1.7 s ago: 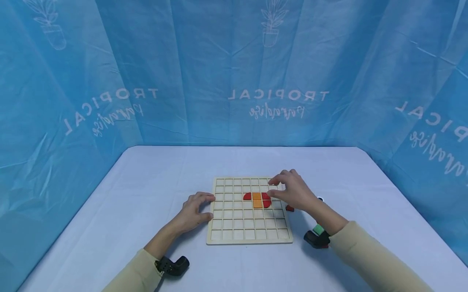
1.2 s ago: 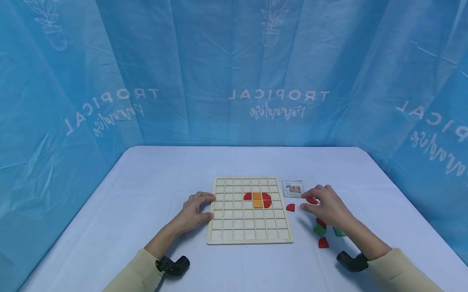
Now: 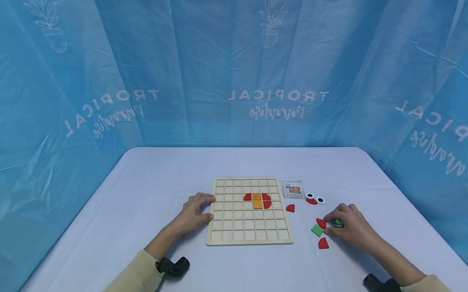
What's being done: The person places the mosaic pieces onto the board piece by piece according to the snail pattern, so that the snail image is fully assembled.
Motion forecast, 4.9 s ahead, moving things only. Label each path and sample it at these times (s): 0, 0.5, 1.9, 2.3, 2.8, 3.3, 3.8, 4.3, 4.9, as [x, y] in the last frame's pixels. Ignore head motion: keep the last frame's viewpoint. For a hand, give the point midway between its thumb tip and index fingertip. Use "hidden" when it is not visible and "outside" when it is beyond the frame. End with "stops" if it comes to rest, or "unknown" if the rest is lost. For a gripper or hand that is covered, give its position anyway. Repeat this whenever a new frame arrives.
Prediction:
red quarter-circle piece: [321, 223] [316, 216] [248, 201] stops
right hand: [317, 226] [312, 218] [246, 203] [245, 205] [245, 205] [256, 198] [292, 206] [307, 224] [305, 231]

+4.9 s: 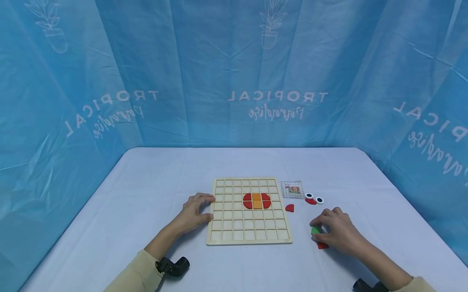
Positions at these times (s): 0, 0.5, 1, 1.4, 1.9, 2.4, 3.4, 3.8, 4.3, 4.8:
green square piece: [317, 231] [318, 230] [303, 219] [276, 210] [260, 211] stops
right hand: [304, 231] [308, 230] [295, 219] [268, 211] [252, 211] [251, 213] [271, 201] [299, 207] [317, 229] [319, 241]

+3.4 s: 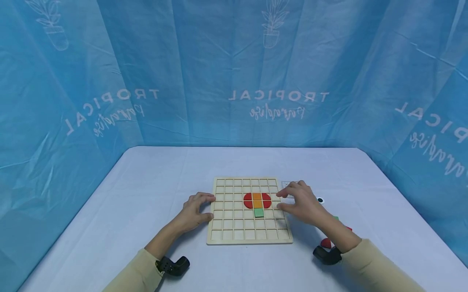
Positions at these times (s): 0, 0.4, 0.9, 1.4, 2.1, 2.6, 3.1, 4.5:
red quarter-circle piece: [326, 243] [326, 243] [326, 243] [326, 243] [319, 239] [302, 222] [273, 210] [268, 212]
right hand: [272, 201] [299, 207] [317, 230] [320, 241] [310, 239] [293, 222] [266, 210] [256, 214]

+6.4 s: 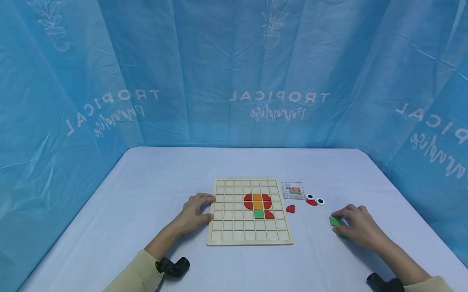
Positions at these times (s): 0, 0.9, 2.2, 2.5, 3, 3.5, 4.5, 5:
green square piece: [335, 221] [325, 215] [251, 213] stops
right hand: [325, 222] [318, 216] [246, 213] [244, 214] [243, 214] [262, 205] [288, 212] [283, 210]

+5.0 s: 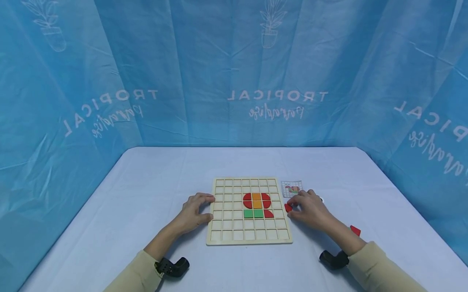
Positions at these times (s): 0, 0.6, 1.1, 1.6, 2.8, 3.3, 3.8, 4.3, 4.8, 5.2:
red quarter-circle piece: [288, 208] [290, 207] [265, 206] [240, 211] stops
green square piece: [347, 231] [347, 231] [347, 231] [347, 231] [347, 231] [347, 231] [347, 231] [347, 232] [339, 227] [303, 210]
right hand: [283, 209] [285, 207] [261, 208] [237, 212] [247, 209] [299, 214] [328, 227] [338, 233] [330, 227] [296, 212]

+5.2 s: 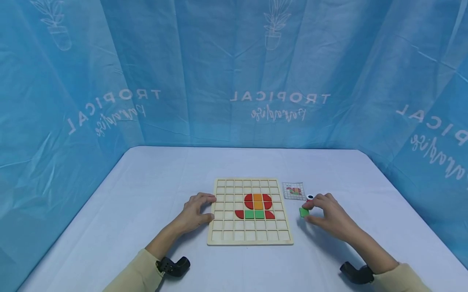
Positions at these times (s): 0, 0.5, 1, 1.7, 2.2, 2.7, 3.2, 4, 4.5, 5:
green square piece: [304, 212] [263, 201] [242, 203] [239, 205] stops
right hand: [297, 213] [256, 202] [235, 202] [233, 204] [232, 204] [261, 204] [323, 216] [355, 235] [355, 237] [345, 230]

